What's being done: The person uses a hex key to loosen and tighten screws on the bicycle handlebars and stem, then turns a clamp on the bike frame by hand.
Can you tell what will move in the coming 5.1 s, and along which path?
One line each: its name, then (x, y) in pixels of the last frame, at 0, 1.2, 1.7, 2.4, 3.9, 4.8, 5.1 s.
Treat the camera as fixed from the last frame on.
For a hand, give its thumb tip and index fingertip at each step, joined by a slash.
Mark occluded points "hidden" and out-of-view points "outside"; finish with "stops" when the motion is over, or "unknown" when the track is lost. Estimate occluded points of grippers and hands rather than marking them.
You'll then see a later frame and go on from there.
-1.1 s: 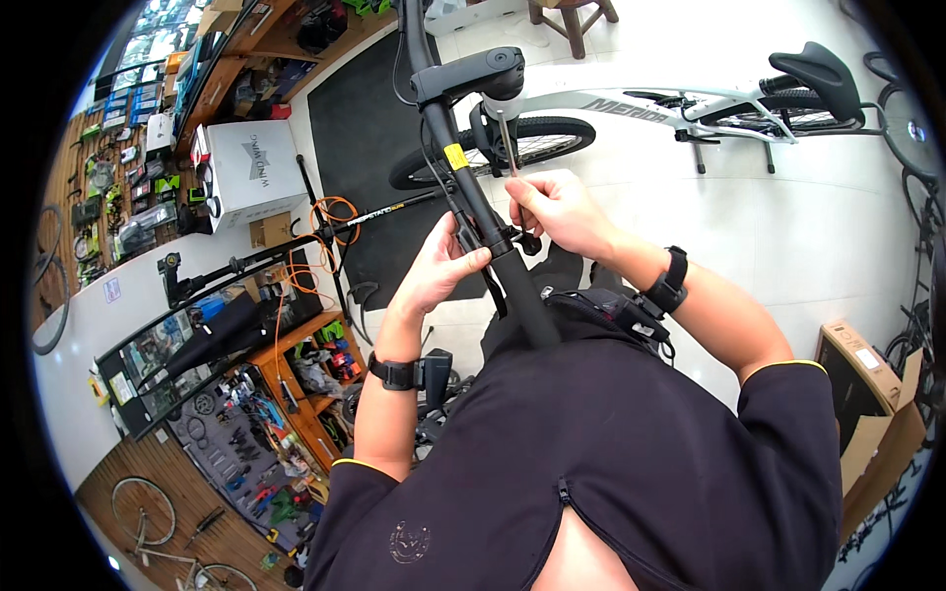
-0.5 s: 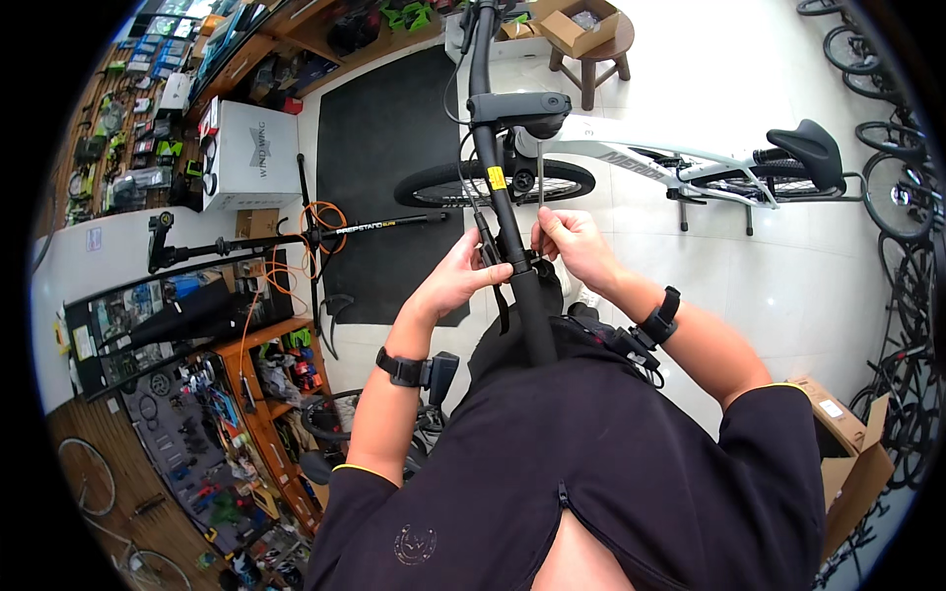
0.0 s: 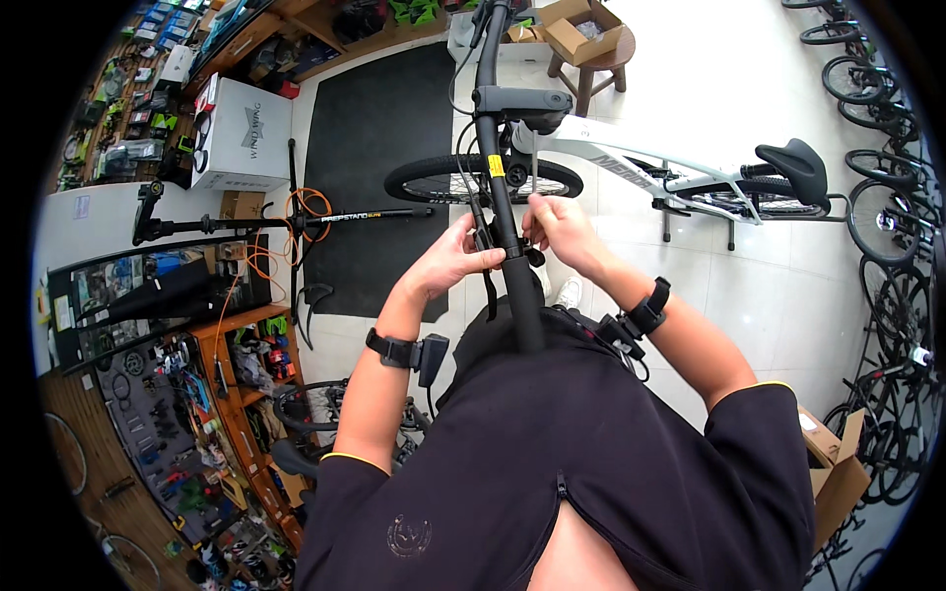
silver L-shaped hex key: (534, 180) (633, 263) (640, 280) (558, 234) (561, 302) (524, 204) (512, 210)
left hand: (507, 252)/(499, 222) (507, 248)/(503, 222) (507, 248)/(502, 222) (513, 266)/(491, 236) (524, 287)/(523, 268) (523, 284)/(522, 252) (523, 283)/(522, 251)
right hand: (529, 203)/(530, 230) (623, 265)/(595, 239) (649, 248)/(638, 235) (552, 240)/(546, 231) (567, 299)/(549, 257) (527, 217)/(554, 250) (517, 234)/(556, 257)

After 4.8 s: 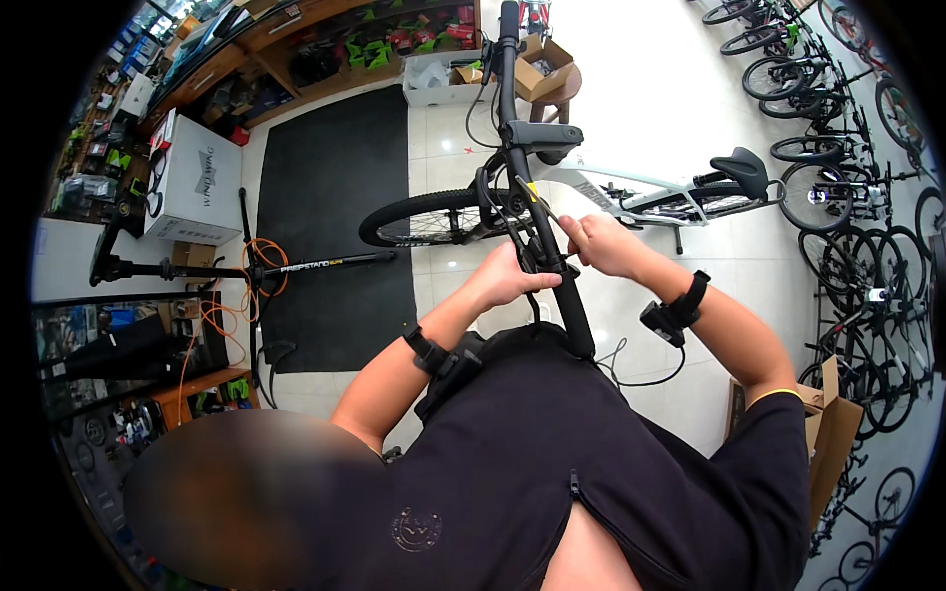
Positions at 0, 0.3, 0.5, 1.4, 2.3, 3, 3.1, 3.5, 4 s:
silver L-shaped hex key: (550, 213) (541, 218) (553, 213) (553, 201) (560, 200) (574, 242) (574, 251) (595, 277) (608, 299)
left hand: (559, 282)/(549, 257) (557, 283)/(547, 257) (559, 282)/(554, 261) (547, 278)/(527, 257) (551, 279)/(531, 257) (553, 278)/(527, 253) (551, 277)/(528, 254) (559, 274)/(549, 263) (566, 283)/(558, 275)
right hand: (558, 223)/(575, 253) (553, 237)/(580, 258) (554, 222)/(573, 248) (564, 235)/(553, 212) (589, 245)/(579, 240) (569, 252)/(577, 235) (570, 253)/(580, 259) (579, 243)/(588, 288) (587, 253)/(608, 291)

